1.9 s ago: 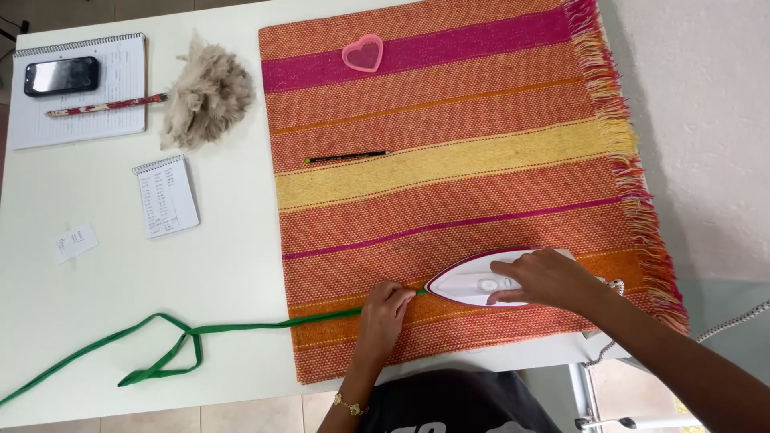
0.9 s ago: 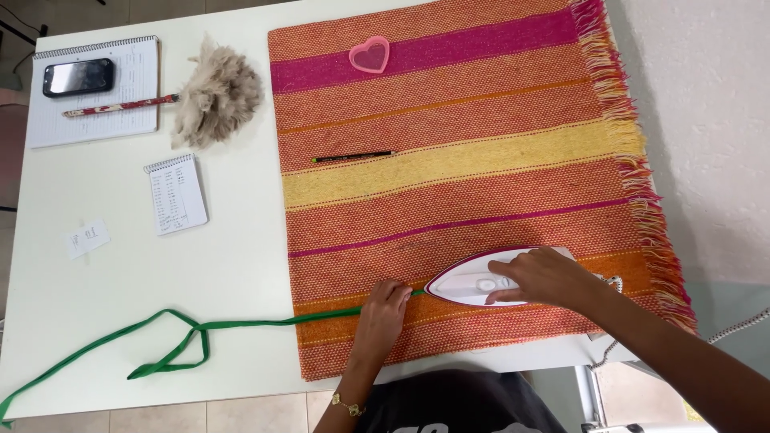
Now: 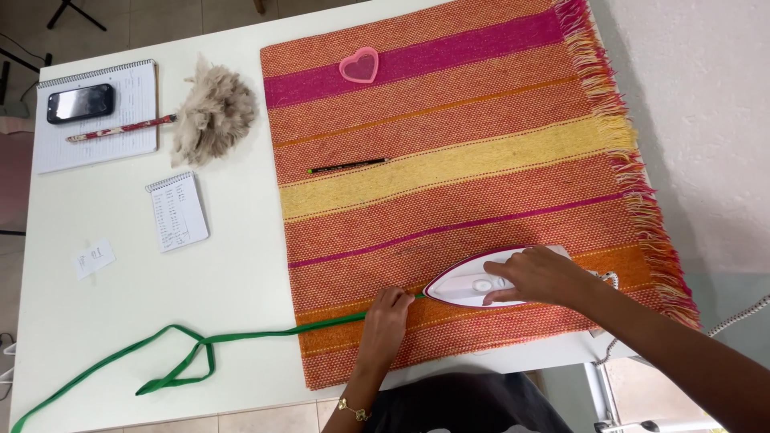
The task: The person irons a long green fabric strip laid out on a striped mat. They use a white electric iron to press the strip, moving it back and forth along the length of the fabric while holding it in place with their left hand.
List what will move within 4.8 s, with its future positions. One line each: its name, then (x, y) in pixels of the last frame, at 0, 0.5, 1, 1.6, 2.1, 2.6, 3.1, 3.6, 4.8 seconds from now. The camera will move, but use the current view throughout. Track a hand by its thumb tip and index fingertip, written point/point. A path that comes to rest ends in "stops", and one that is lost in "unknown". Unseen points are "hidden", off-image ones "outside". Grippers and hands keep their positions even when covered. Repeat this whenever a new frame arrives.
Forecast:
left hand: (405, 303)/(412, 296) (406, 303)/(411, 294) (403, 301)/(404, 295) (390, 304)/(393, 296) (376, 307)/(376, 308) (376, 305)/(373, 303) (377, 307)/(375, 306) (369, 309)/(385, 299) (376, 313)/(387, 301)
right hand: (489, 305)/(494, 277) (484, 303)/(489, 276) (477, 305)/(482, 278) (477, 308)/(485, 276) (444, 336)/(409, 310) (419, 329)/(392, 309) (419, 331)/(393, 309) (409, 331)/(404, 304) (486, 305)/(491, 278)

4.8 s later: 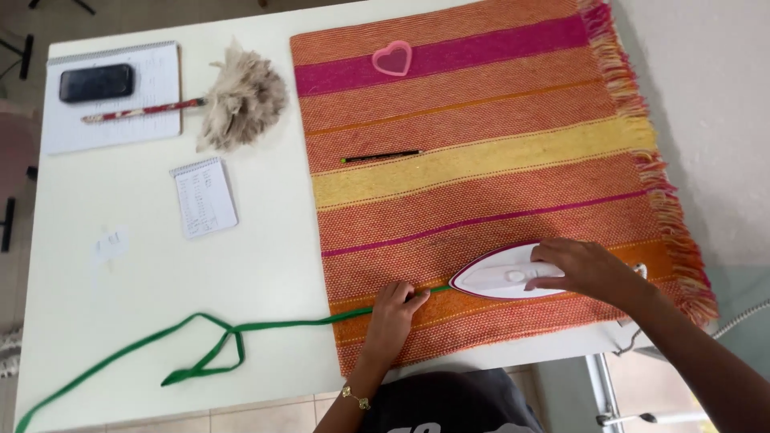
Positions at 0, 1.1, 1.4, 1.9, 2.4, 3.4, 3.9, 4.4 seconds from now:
white electric iron: (523, 273) (500, 277) (496, 279) stops
left hand: (414, 302)/(427, 289) (414, 294)/(416, 300) (412, 296)/(415, 299) (405, 298)/(406, 298) (398, 301)/(405, 300) (393, 301)/(389, 302) (383, 309)/(385, 303) (382, 315)/(385, 306)
right hand: (532, 292)/(534, 266) (496, 295)/(501, 273) (493, 295)/(496, 273) (488, 296)/(492, 274) (488, 295)/(491, 274) (480, 299)/(480, 264) (492, 303)/(488, 269) (486, 303)/(489, 271)

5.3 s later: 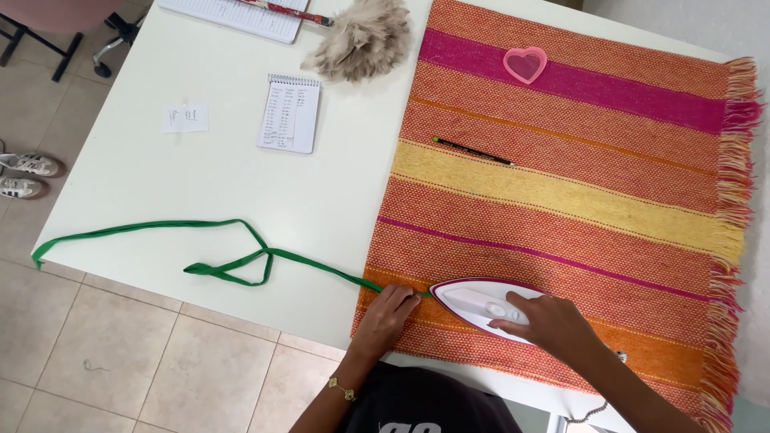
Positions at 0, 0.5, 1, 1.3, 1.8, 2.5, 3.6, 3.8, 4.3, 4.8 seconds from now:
white electric iron: (502, 310) (496, 309) (496, 309) (497, 309) (496, 308) (490, 307) (471, 306) (462, 305) (448, 308) (441, 307)
left hand: (409, 302)/(417, 296) (411, 301)/(416, 297) (404, 298)/(406, 295) (392, 297)/(405, 288) (395, 300)/(401, 294) (397, 301)/(402, 297) (399, 301)/(401, 296) (395, 301)/(399, 296) (388, 293)/(390, 293) (379, 297)/(389, 289)
right hand: (497, 330)/(509, 300) (490, 327)/(501, 297) (490, 326)/(502, 299) (490, 328)/(502, 298) (490, 326)/(503, 296) (484, 325)/(495, 295) (461, 319)/(480, 297) (453, 318)/(475, 298) (438, 314)/(464, 302) (431, 310)/(458, 303)

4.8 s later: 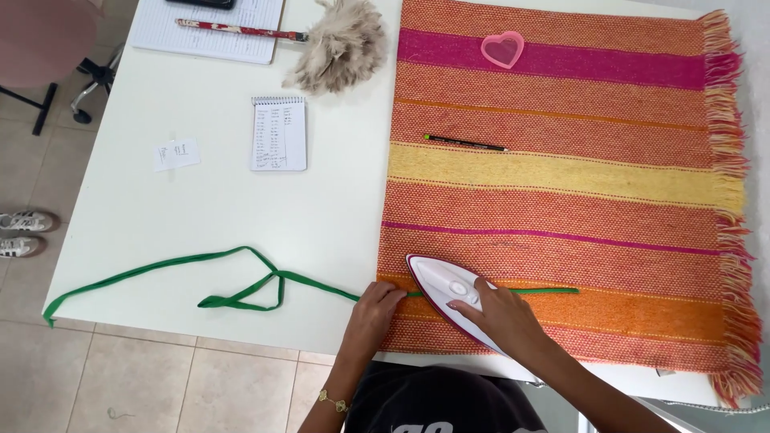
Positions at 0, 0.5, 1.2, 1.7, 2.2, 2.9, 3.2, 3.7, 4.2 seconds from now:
white electric iron: (460, 301) (448, 300) (439, 302) (437, 302) (435, 303) (425, 299) (420, 294) (415, 294) (438, 297)
left hand: (396, 300)/(405, 291) (395, 301)/(402, 293) (394, 307)/(399, 298) (390, 308)/(396, 295) (384, 303)/(392, 299) (376, 301)/(381, 300) (370, 304)/(378, 301) stops
right hand: (451, 305)/(475, 294) (439, 295)/(457, 300) (429, 294)/(444, 302) (431, 296)/(444, 300) (421, 292)/(436, 308) (414, 287)/(425, 301) (407, 283)/(421, 297) (403, 285)/(418, 293) (430, 287)/(449, 288)

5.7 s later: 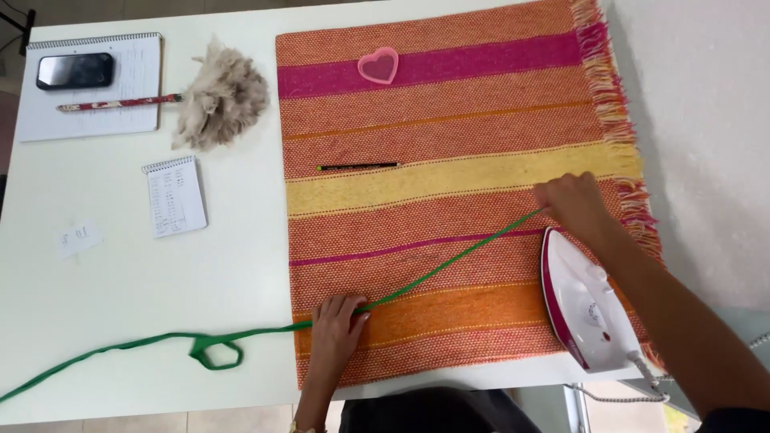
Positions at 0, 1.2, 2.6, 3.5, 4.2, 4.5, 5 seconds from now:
white electric iron: (586, 301) (556, 299) (486, 242) (471, 247) (466, 248) (464, 249) (455, 258)
left hand: (365, 313)/(364, 303) (408, 283)/(408, 274) (393, 287)/(400, 283) (383, 291)/(387, 287) (378, 299)/(387, 291) stops
right hand: (548, 206)/(554, 207) (549, 297)/(555, 275) (473, 266)/(451, 244) (454, 272)/(436, 252) (450, 274)/(432, 254) (448, 274)/(430, 254) (435, 279)/(420, 257)

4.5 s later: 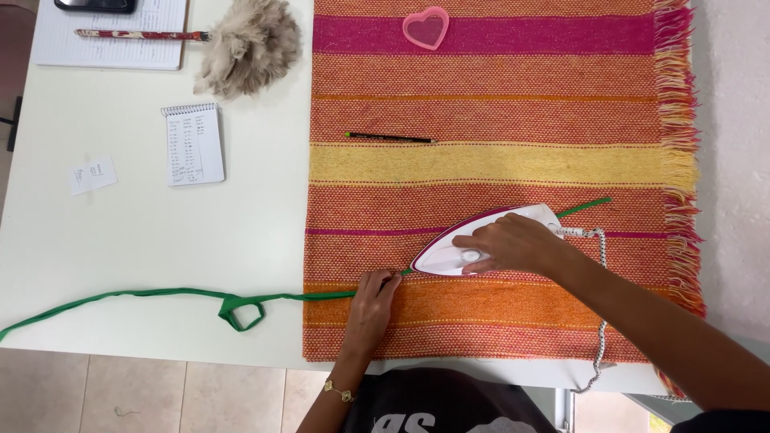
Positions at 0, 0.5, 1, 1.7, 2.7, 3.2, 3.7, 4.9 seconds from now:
white electric iron: (485, 243) (474, 252) (454, 261) (452, 265) (428, 280) (424, 281) (421, 278) (412, 279)
left hand: (389, 284)/(399, 278) (386, 285)/(396, 279) (384, 286)/(394, 283) (384, 286)/(395, 285) (383, 289)/(393, 288) (384, 290)/(391, 289) (380, 290)/(382, 278) (375, 298)/(379, 287)
right hand: (468, 269)/(451, 245) (454, 273)/(440, 247) (449, 281)/(444, 235) (453, 277)/(466, 252) (418, 278)/(435, 279) (412, 280)/(433, 276) (409, 275)/(430, 268) (399, 275)/(421, 263)

